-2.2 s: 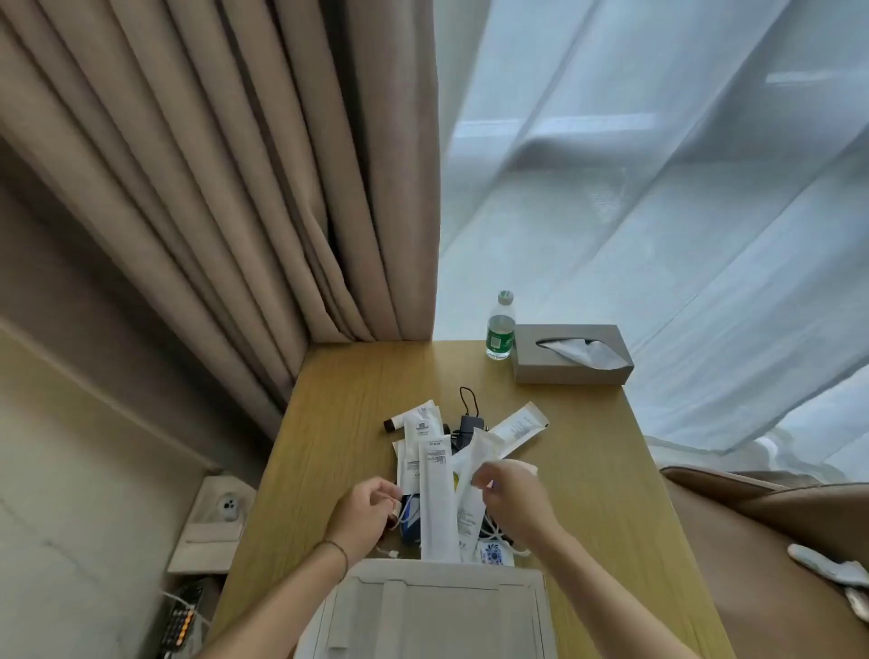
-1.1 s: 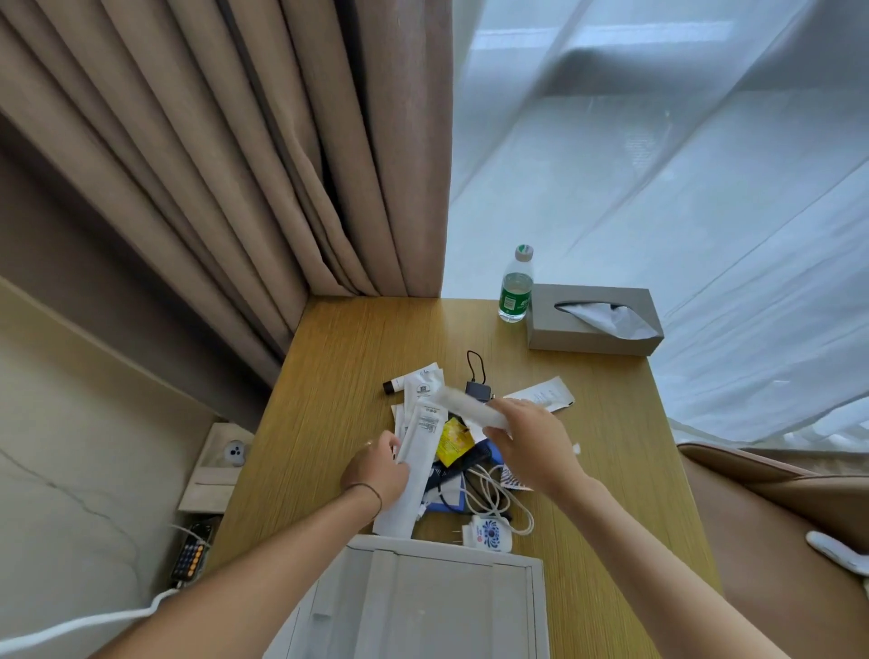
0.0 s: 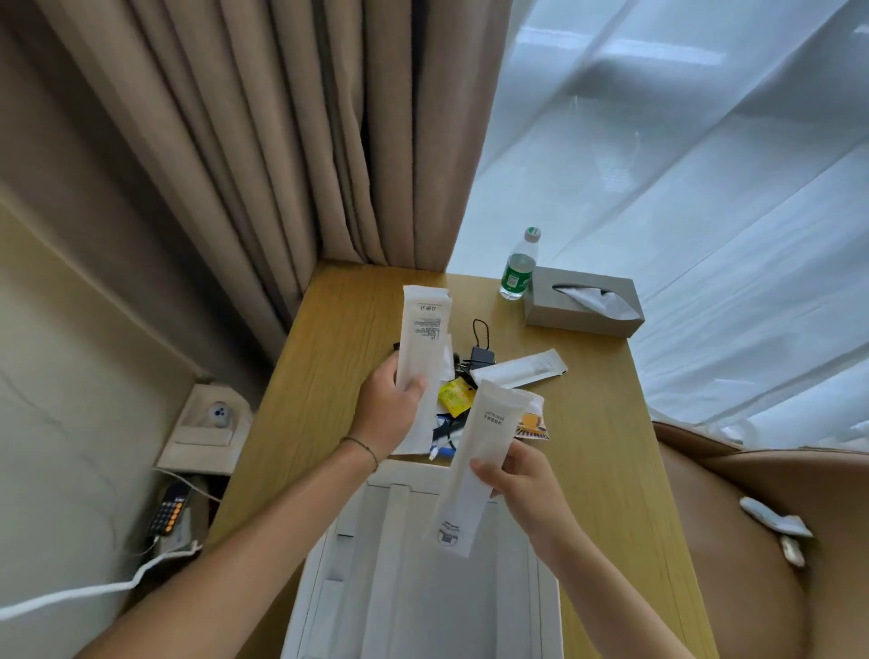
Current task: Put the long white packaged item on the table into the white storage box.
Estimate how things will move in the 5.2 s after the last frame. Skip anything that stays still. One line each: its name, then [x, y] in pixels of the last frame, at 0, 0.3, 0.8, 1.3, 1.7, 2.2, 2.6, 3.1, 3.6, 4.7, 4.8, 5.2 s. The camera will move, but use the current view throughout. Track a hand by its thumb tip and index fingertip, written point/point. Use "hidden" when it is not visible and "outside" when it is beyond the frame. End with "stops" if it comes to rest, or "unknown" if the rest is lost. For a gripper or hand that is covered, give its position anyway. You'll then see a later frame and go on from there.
long white packet: [478, 467] [447, 522] [424, 570] [423, 572] [420, 568] [415, 563] stops
long white packet: [421, 370] [370, 411] [324, 455] [356, 519] [414, 577] [438, 568] [447, 574] [446, 575] [444, 566] stops
long white packet: [519, 370] [519, 370] [519, 370] [519, 370] [519, 370] [519, 370] [519, 370] [519, 370] [519, 370] [495, 328] [504, 326] [513, 394]
left hand: [421, 372]/[425, 358] [376, 412]/[378, 402] [327, 456]/[326, 442] [356, 511]/[360, 498] [426, 564]/[422, 547] [429, 566]/[442, 559] [450, 565]/[441, 538] [453, 547]/[446, 523] [466, 445]/[483, 442] [420, 370]/[427, 364] [427, 365]/[423, 357] [447, 371]/[417, 348]
right hand: [473, 462]/[468, 450] [440, 524]/[437, 504] [422, 564]/[420, 551] [415, 560]/[435, 574] [467, 538]/[462, 550] [485, 528]/[477, 536] [488, 532]/[477, 540] [508, 484]/[497, 492] [526, 389]/[510, 384] [509, 337]/[510, 345] [505, 335]/[505, 343] [515, 360]/[505, 361]

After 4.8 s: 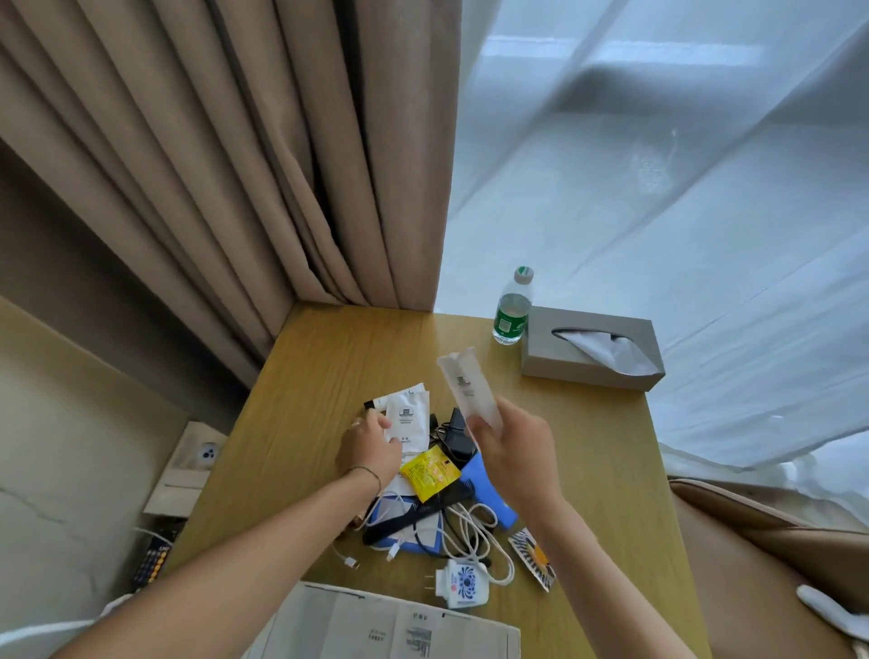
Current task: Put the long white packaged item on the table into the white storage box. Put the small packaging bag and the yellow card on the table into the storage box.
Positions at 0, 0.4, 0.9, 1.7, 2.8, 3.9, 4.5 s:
long white packet: [475, 401] [479, 495] [457, 552] [434, 655] outside outside outside
small white sachet: [406, 420] [410, 420] [404, 401] [332, 552] outside outside outside
left hand: [392, 437]/[388, 427] [422, 439]/[389, 410] [386, 410]/[383, 409] [311, 581]/[306, 560] outside outside [337, 638]/[356, 623]
right hand: [471, 416]/[472, 427] [482, 452]/[469, 454] [471, 501]/[456, 513] outside outside outside [419, 539]/[417, 566]

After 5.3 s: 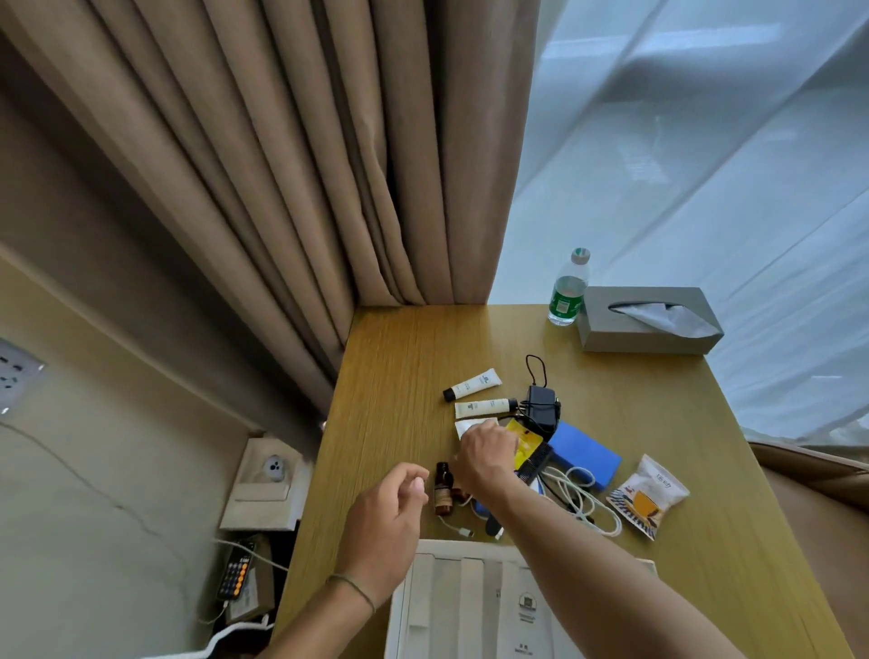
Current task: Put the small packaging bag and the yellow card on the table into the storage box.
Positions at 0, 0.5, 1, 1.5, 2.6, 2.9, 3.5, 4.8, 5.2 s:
small white sachet: [472, 431] [479, 425] [539, 408] [576, 442] [581, 474] [586, 536] [559, 631] outside outside
yellow sachet: [523, 440] [523, 440] [523, 440] [521, 442] [517, 429] [500, 441] [506, 613] outside outside
left hand: [418, 478]/[434, 483] [419, 483]/[434, 479] [455, 468]/[468, 467] [499, 438]/[496, 438] [522, 427]/[515, 437] [497, 432]/[499, 445] [499, 632]/[504, 601] outside [560, 590]/[571, 607]
right hand: [473, 450]/[484, 448] [494, 441]/[491, 440] [554, 418]/[545, 419] [592, 448]/[591, 428] [584, 501]/[585, 480] [595, 538]/[587, 530] [584, 625]/[579, 629] [672, 515]/[663, 524] [657, 518]/[636, 481]

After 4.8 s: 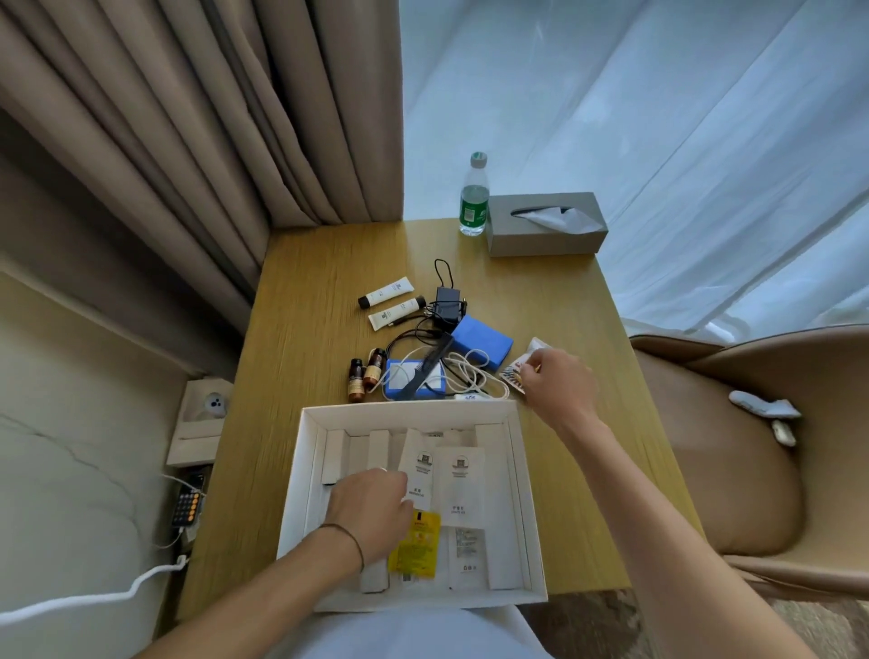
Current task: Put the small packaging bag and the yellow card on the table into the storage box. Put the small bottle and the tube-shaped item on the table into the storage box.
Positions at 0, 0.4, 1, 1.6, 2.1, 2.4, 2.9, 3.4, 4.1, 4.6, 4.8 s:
white and orange snack packet: [524, 367] [523, 367] [517, 359] [480, 340] [459, 423] [453, 482] [463, 536] [464, 546] [468, 536] stops
small brown bottle: [356, 380] [356, 380] [356, 380] [356, 380] [353, 381] [343, 378] [330, 362] [354, 457] [348, 568] [354, 563] [356, 561]
left hand: [410, 489]/[403, 494] [427, 416]/[434, 427] [391, 364]/[401, 372] [347, 363]/[350, 365] [361, 372]/[349, 371] [356, 369]/[338, 364] [331, 353]/[326, 336] [360, 449]/[359, 425] [352, 539]/[353, 527] [355, 535]/[351, 523] [359, 522]/[357, 515]
right hand: [534, 365]/[530, 375] [536, 381]/[522, 355] [528, 370]/[536, 364] [472, 332]/[475, 328] [437, 428]/[446, 397] [433, 478]/[438, 458] [449, 521]/[452, 505] [442, 491]/[430, 465] [407, 454]/[397, 432] [402, 394]/[390, 376] [395, 369]/[377, 362]

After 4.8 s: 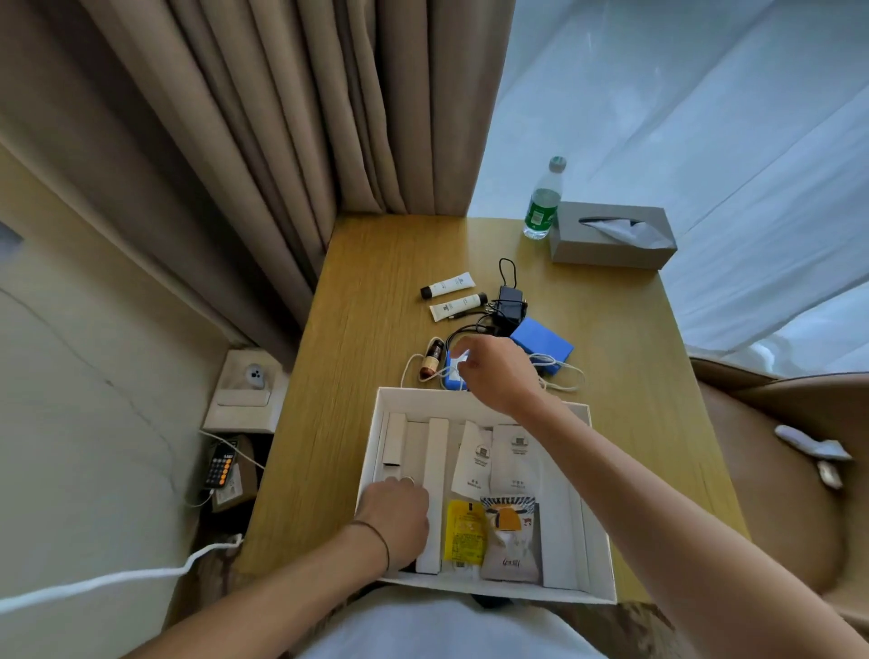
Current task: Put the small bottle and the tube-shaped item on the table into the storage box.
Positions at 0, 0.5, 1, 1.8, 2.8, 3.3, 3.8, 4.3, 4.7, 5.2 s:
small brown bottle: [432, 359] [429, 365] [425, 378] [471, 345] [440, 392] [415, 495] [400, 539] stops
white tube with black cap: [458, 306] [458, 306] [458, 306] [469, 300] [429, 306] [360, 386] [365, 422] [404, 448] [411, 450] [413, 454]
left hand: [423, 504]/[417, 497] [393, 365]/[404, 361] [370, 337]/[379, 337] [451, 294]/[460, 288] [434, 316]/[424, 298] [366, 384]/[350, 354] [367, 421]/[354, 390] [403, 435]/[399, 419] [360, 423]/[367, 418] [343, 420]/[351, 414]
right hand: [471, 361]/[452, 352] [440, 349]/[435, 352] [423, 354]/[426, 342] [468, 333]/[482, 328] [437, 378]/[462, 382] [409, 487]/[419, 466] [389, 524]/[395, 507] [391, 474]/[386, 479] [403, 471]/[408, 479] [406, 473]/[421, 486]

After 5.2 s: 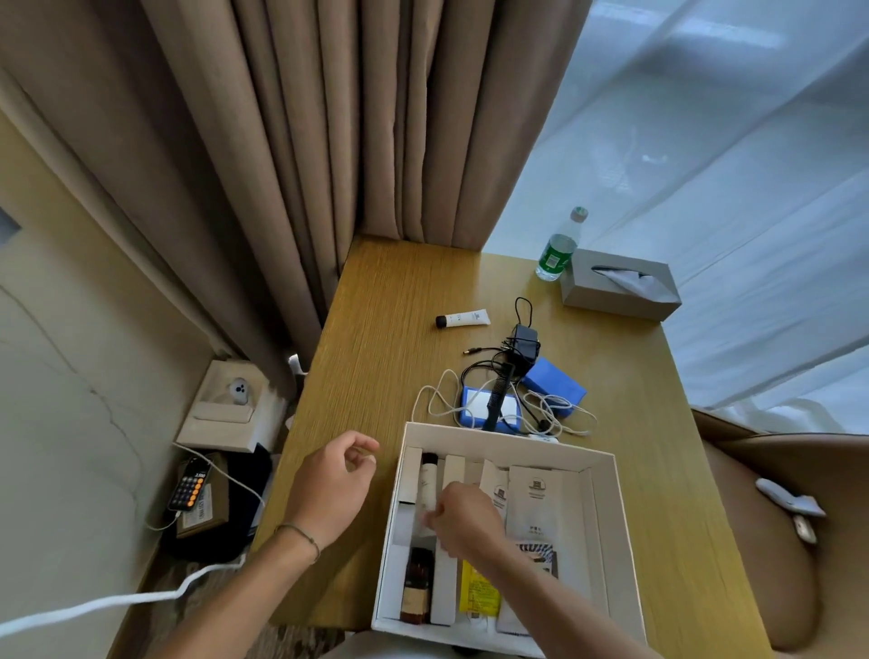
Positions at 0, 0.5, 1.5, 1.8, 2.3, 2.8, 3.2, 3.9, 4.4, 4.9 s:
white tube with black cap: [463, 319] [463, 319] [463, 319] [463, 319] [468, 318] [455, 326] [454, 321] [431, 438] [437, 495] hidden
white plug with blue print: hidden hidden [540, 447] [538, 432] [527, 352] [527, 354] [523, 355] [505, 419] [497, 483] [509, 504]
left hand: [371, 455]/[381, 450] [431, 391]/[442, 391] [470, 353]/[480, 356] [470, 338]/[480, 340] [463, 315]/[467, 296] [450, 327]/[450, 322] [461, 312]/[455, 313] [436, 441]/[427, 432] [450, 494]/[449, 483] [419, 499]/[435, 463]
right hand: [423, 513]/[437, 528] [493, 404]/[487, 413] [552, 445]/[534, 428] [548, 436]/[539, 419] [522, 364]/[534, 354] [519, 367]/[533, 356] [515, 368]/[530, 356] [498, 437]/[516, 426] [491, 500]/[504, 485] [506, 509]/[505, 501]

